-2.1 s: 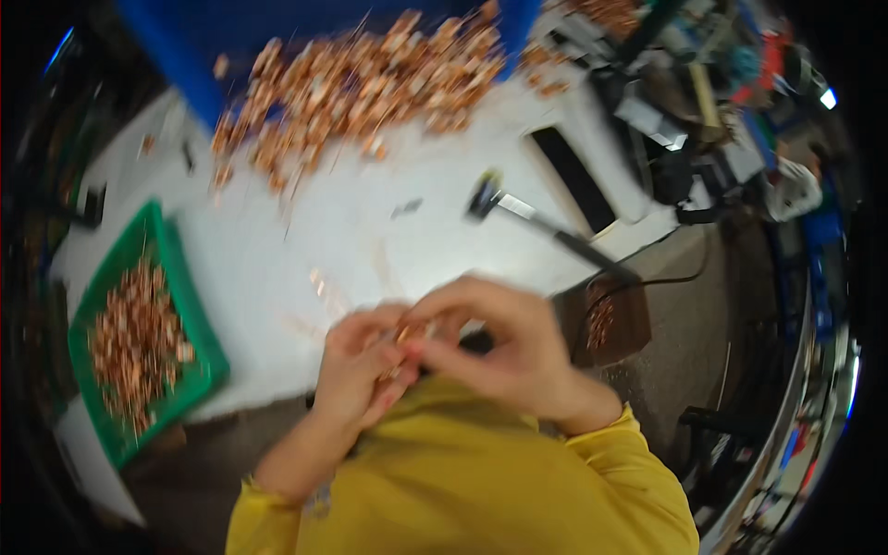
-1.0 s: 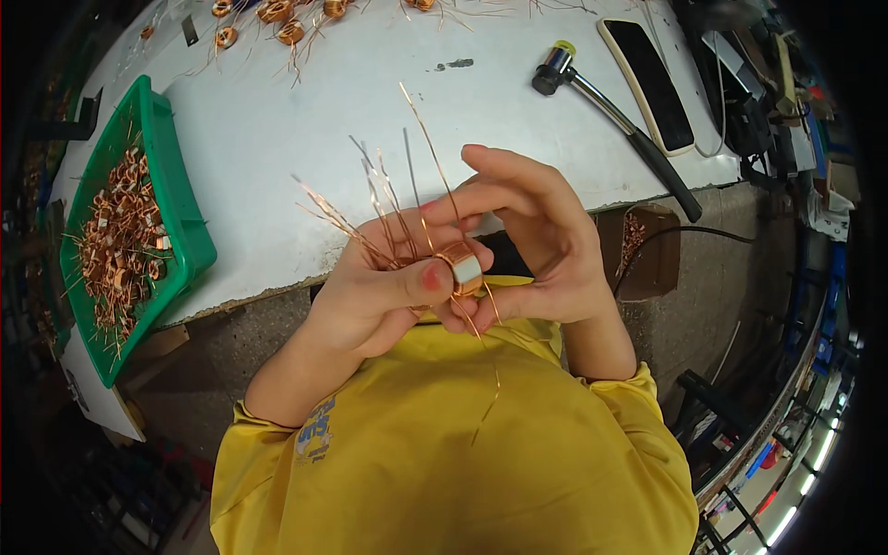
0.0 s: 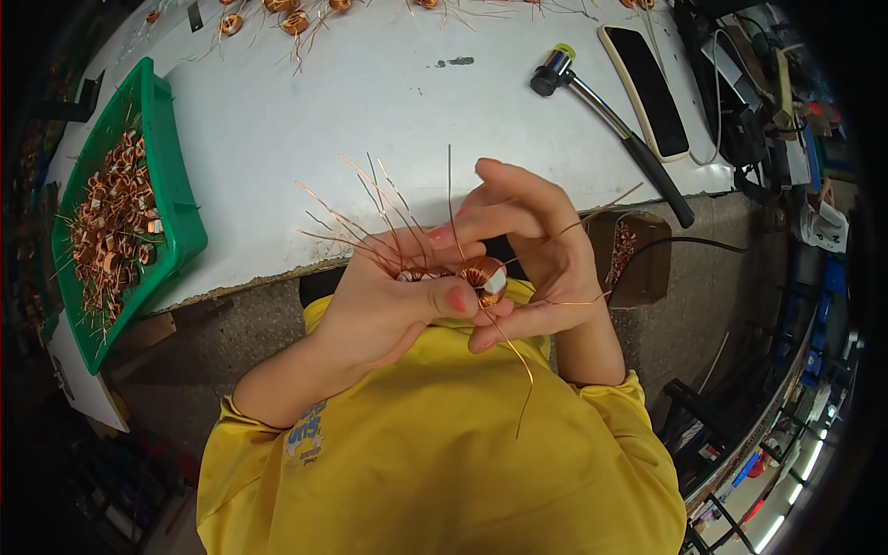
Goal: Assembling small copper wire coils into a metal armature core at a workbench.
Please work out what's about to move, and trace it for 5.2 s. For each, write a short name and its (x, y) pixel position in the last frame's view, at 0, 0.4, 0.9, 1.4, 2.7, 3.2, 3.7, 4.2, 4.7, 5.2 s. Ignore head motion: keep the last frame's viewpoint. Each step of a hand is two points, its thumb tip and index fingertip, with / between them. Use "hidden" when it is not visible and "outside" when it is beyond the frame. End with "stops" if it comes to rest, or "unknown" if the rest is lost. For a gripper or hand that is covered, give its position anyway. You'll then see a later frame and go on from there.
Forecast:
bunch of copper coils: (416, 276) (423, 275) (419, 296) (389, 331) (389, 219) (367, 197) (352, 196) (332, 231) (370, 246) (389, 268)
copper wire coil: (483, 279) (484, 277) (456, 310) (430, 340) hidden hidden hidden hidden hidden hidden
copper wire coil: hidden hidden hidden hidden hidden hidden outside (388, 173) (411, 209) (430, 247)
left hand: (471, 298)/(483, 253) (479, 297)/(478, 258) (482, 321)/(477, 292) (437, 349)/(425, 336) (415, 160)/(394, 222) (379, 131)/(359, 176) (356, 125)/(347, 172) (337, 170)/(348, 160) (371, 209)/(386, 166) (400, 246)/(432, 207)
right hand: (469, 363)/(481, 155) (496, 334)/(510, 152) (463, 283)/(437, 242) (741, 198)/(727, 202) outside outside outside (410, 181)/(432, 141) (445, 231)/(453, 152) (432, 307)/(455, 115)

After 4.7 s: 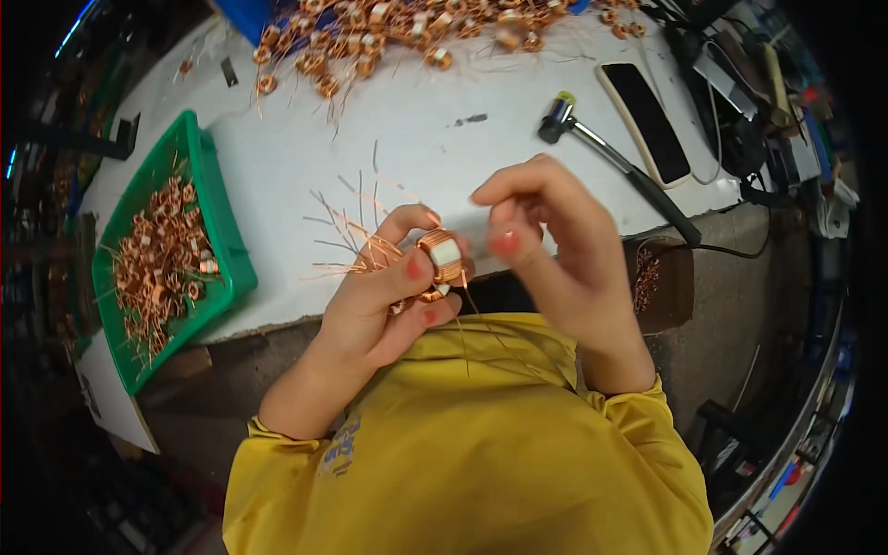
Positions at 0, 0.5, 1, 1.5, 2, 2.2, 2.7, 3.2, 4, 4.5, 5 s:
bunch of copper coils: (409, 289) (425, 306) (442, 310) (455, 308) (459, 294) (447, 307) (462, 377) (358, 322) (391, 265) (398, 226) (206, 188)
copper wire coil: (441, 257) (459, 288) (491, 285) (498, 308) (498, 287) (504, 299) (514, 378) (397, 306) (420, 237) (444, 217) (241, 172)
left hand: (409, 258)/(419, 221) (434, 287)/(459, 254) (472, 290)/(491, 256) (482, 319)/(486, 281) (503, 305)/(499, 274) (502, 320)/(497, 289) (515, 397)/(497, 368) (390, 313)/(386, 282) (401, 232)/(412, 218) (423, 234)/(425, 197) (244, 186)/(231, 150)
right hand: (470, 274)/(473, 209) (462, 337)/(472, 179) (498, 341)/(516, 180) (488, 391)/(472, 215) (503, 319)/(512, 201) (485, 308)/(464, 230) (537, 332)/(522, 357) (670, 190)/(650, 207) (593, 164)/(575, 193) (589, 172)/(576, 198) (587, 170)/(572, 194)

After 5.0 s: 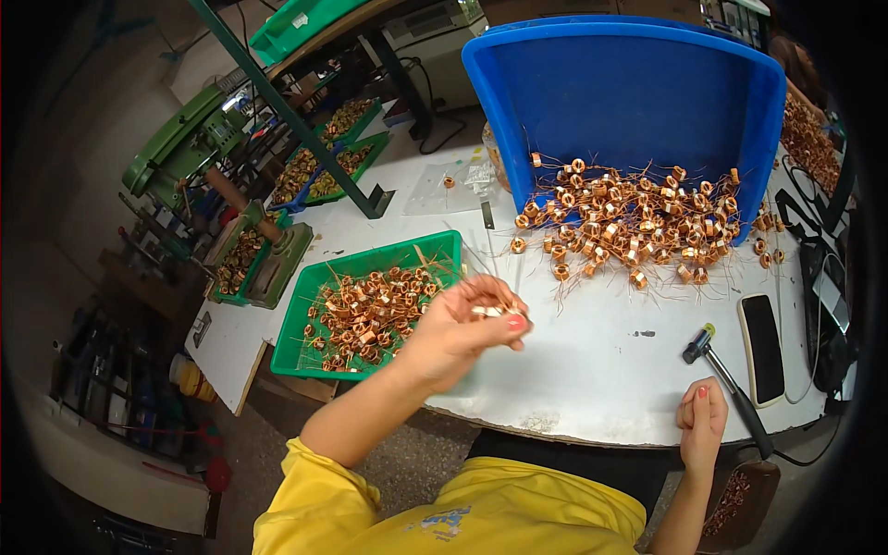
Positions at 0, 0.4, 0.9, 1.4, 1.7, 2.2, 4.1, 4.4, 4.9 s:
bunch of copper coils: (491, 312) (368, 280) hidden hidden hidden hidden hidden hidden hidden
copper wire coil: (516, 316) (391, 273) hidden hidden hidden hidden hidden hidden hidden
copper wire coil: hidden hidden hidden hidden (684, 282) (593, 407) (601, 447) (599, 452) (598, 480)
left hand: (516, 326)/(514, 300) (398, 284)/(388, 259) (509, 386)/(515, 373) (606, 447)/(622, 434) (593, 416)/(596, 396) (589, 415)/(589, 391) (595, 462)/(603, 437) (595, 469)/(603, 440) (584, 500)/(591, 474)
right hand: (702, 385)/(688, 401) (702, 390)/(687, 405) (680, 383)/(669, 392) (645, 253)/(640, 227) (681, 293)/(683, 269) (620, 426)/(621, 390) (603, 499)/(642, 397) (584, 455)/(604, 407) (611, 451)/(592, 458)

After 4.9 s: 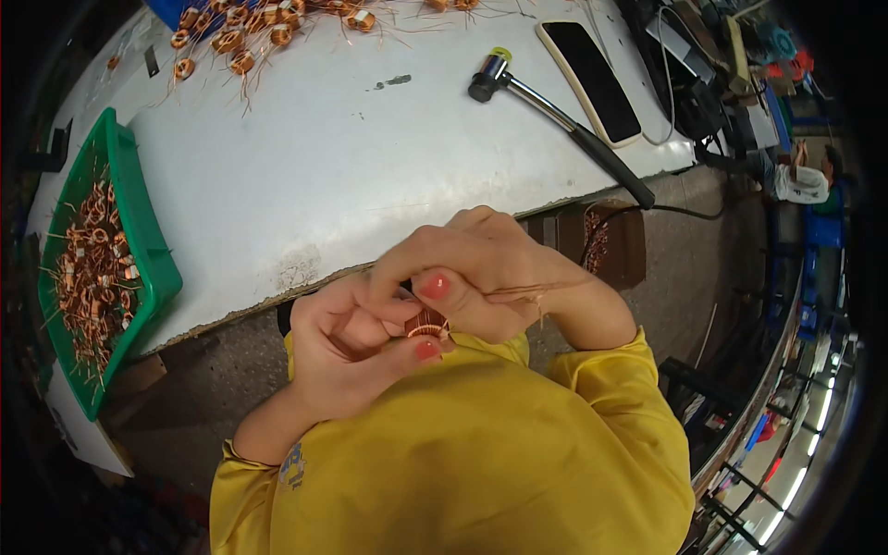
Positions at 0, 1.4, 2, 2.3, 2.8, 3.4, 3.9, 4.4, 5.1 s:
copper wire coil: (426, 326) (321, 306) (280, 261) (318, 264) (312, 296) (347, 289) (351, 289) (352, 298) (388, 368)
copper wire coil: hidden hidden (430, 107) (386, 224) (360, 292) (405, 293) (416, 287) (421, 290) (457, 377)
left hand: (427, 355)/(410, 320) (375, 285)/(370, 289) (263, 192)/(303, 205) (362, 233)/(380, 212) (336, 310)/(358, 263) (387, 301)/(390, 274) (411, 306)/(402, 268) (423, 315)/(408, 283) (456, 394)/(430, 380)
right hand: (416, 280)/(394, 298) (370, 13)/(374, 8) (449, 123)/(455, 85) (411, 252)/(406, 199) (390, 338)/(365, 192) (424, 333)/(444, 174) (420, 376)/(387, 191) (427, 332)/(417, 206) (475, 334)/(460, 353)

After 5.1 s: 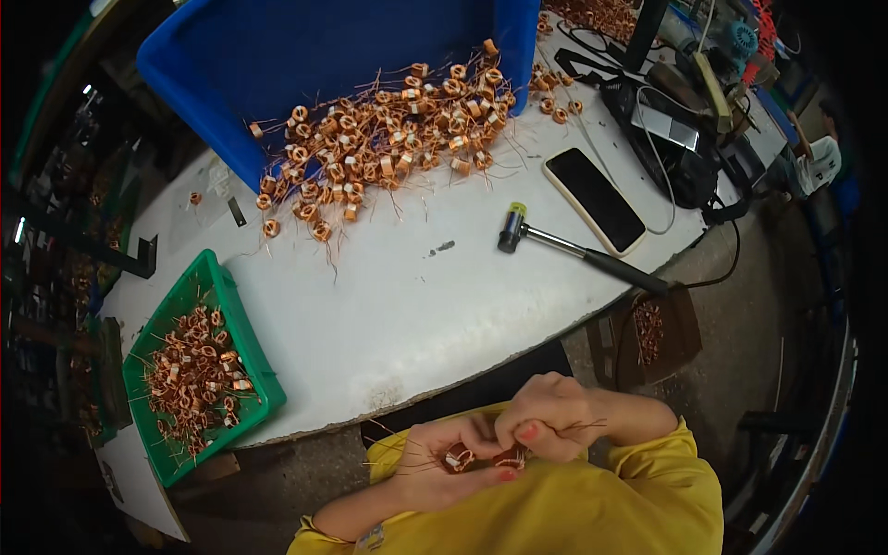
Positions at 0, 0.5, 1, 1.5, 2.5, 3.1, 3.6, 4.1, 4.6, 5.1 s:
copper wire coil: (459, 458) (405, 470) (413, 415) (421, 367) (432, 413) (429, 396) (437, 403) (447, 399) (448, 411) (459, 441)
copper wire coil: (509, 459) hidden hidden hidden hidden hidden (455, 401) (469, 399) (472, 410) (482, 443)
copper wire coil: hidden hidden hidden (467, 304) (456, 374) (473, 398) (492, 395) (499, 398) (503, 401) (515, 437)
left hand: (511, 474)/(490, 464) (417, 485)/(417, 465) (476, 380)/(488, 414) (423, 318)/(446, 324) (437, 382)/(449, 357) (456, 405)/(469, 379) (482, 408)/(492, 376) (492, 416)/(487, 383) (501, 416)/(489, 396) (518, 453)/(501, 437)
right hand: (518, 427)/(509, 440) (565, 158)/(561, 170) (531, 126)/(523, 95) (480, 312)/(473, 281) (489, 379)/(480, 339) (478, 427)/(484, 311) (499, 429)/(515, 332) (509, 448)/(493, 321) (474, 397)/(461, 362) (528, 407)/(503, 416)

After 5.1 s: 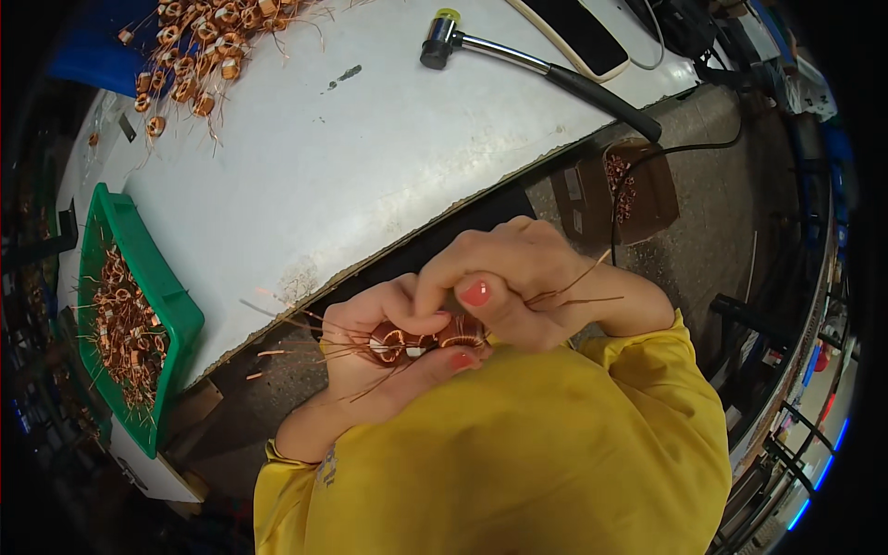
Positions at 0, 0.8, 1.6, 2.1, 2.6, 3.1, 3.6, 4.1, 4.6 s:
copper wire coil: (387, 344) (314, 268) (290, 173) (302, 163) hidden hidden hidden hidden hidden
copper wire coil: (462, 334) (380, 265) (305, 159) (334, 136) (332, 156) (285, 222) (327, 302) (357, 309) (344, 307)
left hand: (473, 351)/(444, 332) (396, 276)/(387, 228) (349, 177)/(330, 127) (351, 152)/(272, 87) (375, 147)/(359, 135) (248, 163)/(280, 177) (300, 231)/(326, 284) (323, 241)/(332, 317) (314, 245)/(345, 230)
right hand: (474, 289)/(438, 305) (581, 88)/(550, 117) (478, 99)/(466, 129) (460, 130)/(450, 161) (474, 141)/(463, 168) (389, 81)/(392, 119) (211, 22)/(216, 16) (236, 31)/(237, 24) (351, 82)/(351, 47)

